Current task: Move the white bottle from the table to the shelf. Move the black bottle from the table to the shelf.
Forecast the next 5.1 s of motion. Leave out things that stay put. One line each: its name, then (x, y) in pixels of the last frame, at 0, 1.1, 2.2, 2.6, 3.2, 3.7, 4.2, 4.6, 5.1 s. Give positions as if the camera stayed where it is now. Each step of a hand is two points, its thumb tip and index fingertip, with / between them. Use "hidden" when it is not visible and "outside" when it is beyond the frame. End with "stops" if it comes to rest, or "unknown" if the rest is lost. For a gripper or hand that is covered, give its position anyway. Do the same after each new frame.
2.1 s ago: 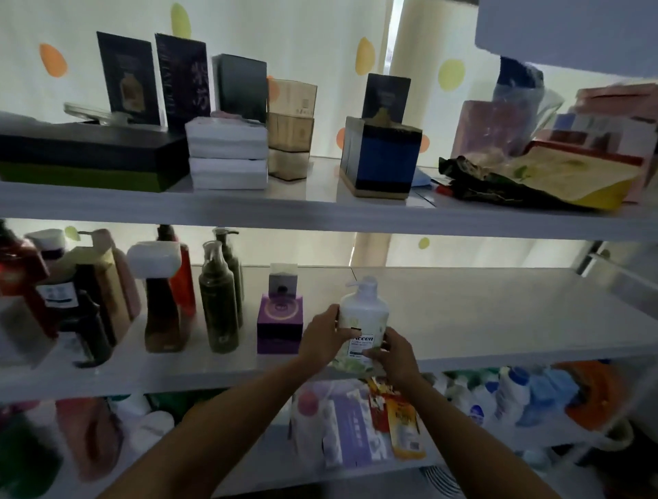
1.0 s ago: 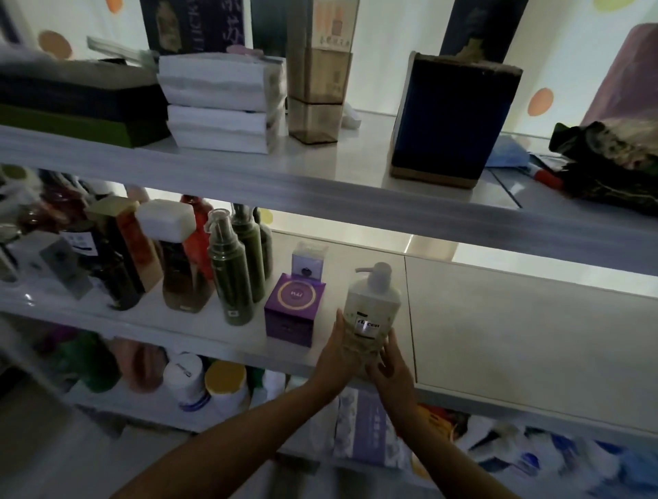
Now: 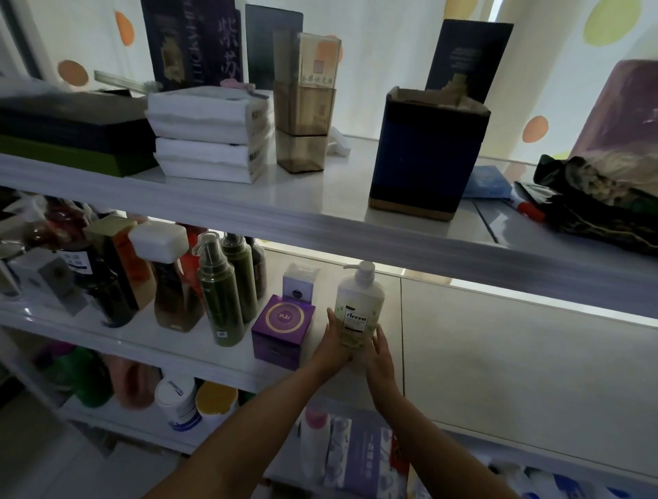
white pump bottle with green label: (359, 307) hidden hidden hidden hidden hidden (356, 292) stops
black pump bottle: hidden outside outside outside outside outside outside (155, 384) (345, 406)
left hand: (365, 335)/(336, 305) outside outside outside outside outside outside (40, 418)/(59, 376) (287, 462)/(317, 381)
right hand: (364, 333)/(374, 322) outside outside outside outside outside outside (33, 466)/(83, 415) (269, 429)/(303, 418)

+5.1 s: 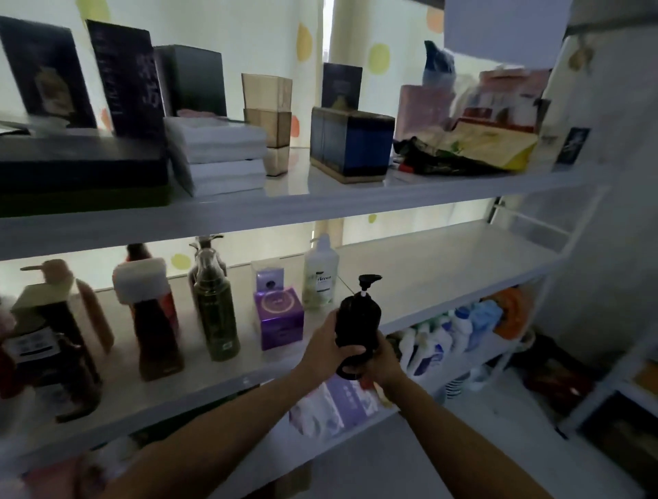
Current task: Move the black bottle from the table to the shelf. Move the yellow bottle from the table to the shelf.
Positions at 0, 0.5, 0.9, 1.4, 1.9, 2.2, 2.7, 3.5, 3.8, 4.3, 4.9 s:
black pump bottle: (357, 329) (344, 298) (330, 295) (326, 289) (319, 279) (319, 277) stops
left hand: (372, 349)/(349, 310) (357, 309)/(339, 280) (354, 300)/(327, 283) (346, 298)/(314, 289) (328, 292)/(306, 276) (325, 291)/(305, 274) (353, 320)/(323, 300) outside unknown
right hand: (342, 352)/(344, 345) (343, 326)/(345, 302) (332, 313)/(336, 298) (340, 307)/(336, 292) (330, 291)/(331, 276) (332, 284)/(327, 273) (358, 339)/(346, 295) outside unknown

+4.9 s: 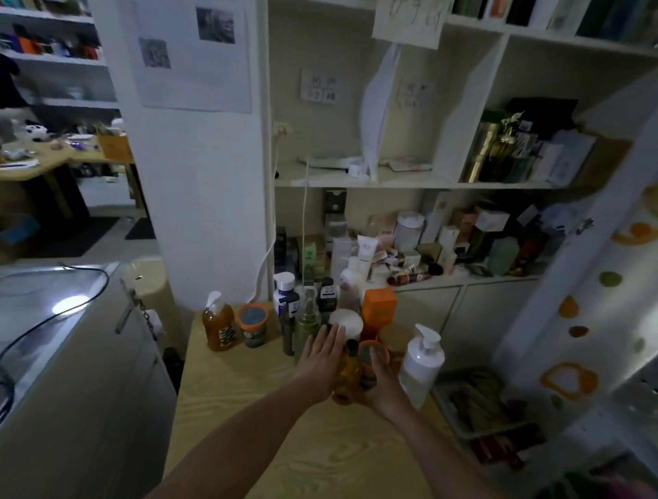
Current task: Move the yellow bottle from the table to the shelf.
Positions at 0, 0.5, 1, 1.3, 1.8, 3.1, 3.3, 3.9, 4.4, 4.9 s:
yellow bottle with black cap: (349, 374) (352, 378) (349, 389) (359, 390) outside hidden hidden hidden hidden hidden
left hand: (347, 374)/(340, 324) (351, 349)/(356, 331) (354, 358)/(359, 349) (369, 356)/(378, 350) outside unknown
right hand: (342, 390)/(367, 342) (336, 380)/(348, 352) (336, 397)/(358, 381) (319, 401)/(360, 384) outside unknown

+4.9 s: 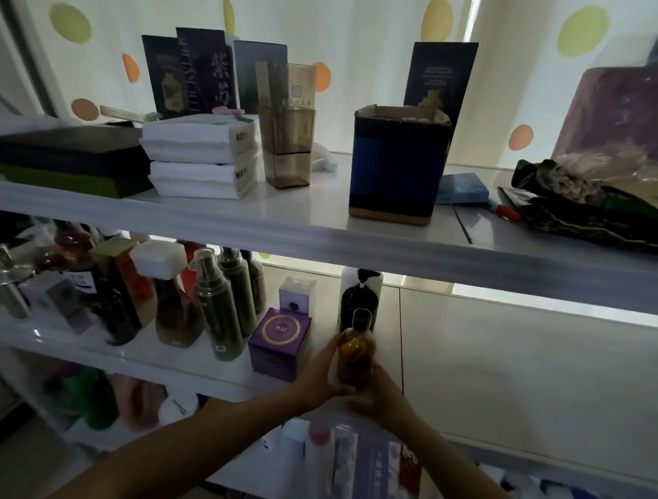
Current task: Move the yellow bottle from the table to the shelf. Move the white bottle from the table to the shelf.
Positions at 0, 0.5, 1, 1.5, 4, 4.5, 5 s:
left hand: (359, 387)/(352, 329) (278, 471)/(276, 388) outside outside outside outside outside/(123, 485)
right hand: (332, 390)/(353, 353) (259, 478)/(294, 407) outside outside outside outside/(7, 456) outside

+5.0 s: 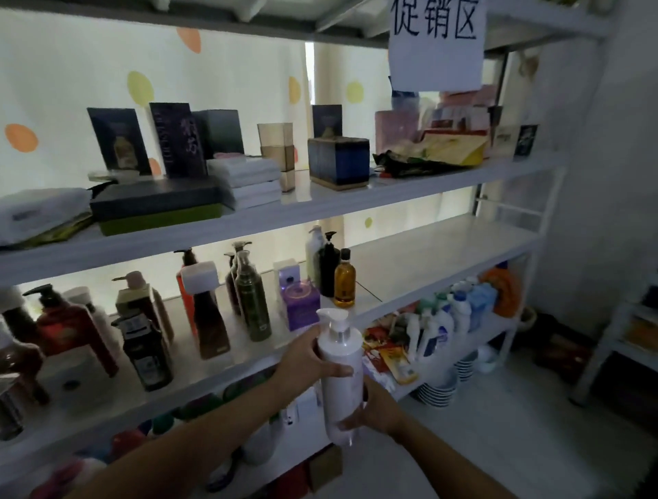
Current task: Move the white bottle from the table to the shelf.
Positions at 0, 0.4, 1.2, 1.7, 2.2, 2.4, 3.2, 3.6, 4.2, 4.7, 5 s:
tall white pump bottle: (340, 377) (382, 328) (405, 255) (404, 248) (390, 251) (387, 249) (378, 249) (369, 250) (368, 243) stops
left hand: (355, 370)/(337, 332) (392, 325)/(381, 294) (417, 252)/(400, 234) (417, 243)/(400, 233) (400, 269)/(382, 261) (394, 265)/(381, 261) (379, 273)/(370, 264) (361, 251)/(361, 253) (363, 245)/(361, 254) (392, 282)/(374, 280) (391, 308)/(377, 300)
right hand: (333, 429)/(339, 380) (374, 367)/(380, 332) (397, 279)/(400, 271) (396, 279)/(395, 266) (392, 279)/(389, 268) (385, 276)/(385, 268) (386, 276)/(384, 260) (370, 268)/(369, 251) (365, 261)/(367, 250) (392, 292)/(383, 283) (386, 315)/(373, 299)

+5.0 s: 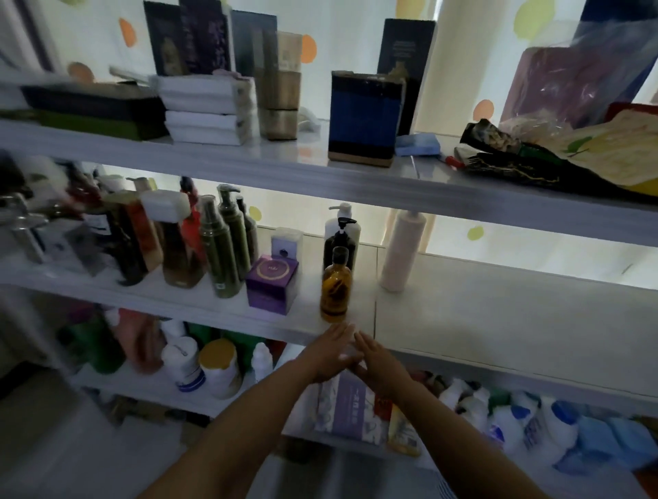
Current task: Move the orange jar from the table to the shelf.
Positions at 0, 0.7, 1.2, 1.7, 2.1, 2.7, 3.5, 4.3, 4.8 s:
orange-rimmed jar with grey lid: hidden outside outside outside outside outside outside outside (134, 357)
left hand: (358, 358)/(357, 335) outside outside outside outside outside outside outside (118, 369)/(152, 353)
right hand: (344, 362)/(350, 331) outside outside outside outside outside outside outside (110, 384)/(141, 368)

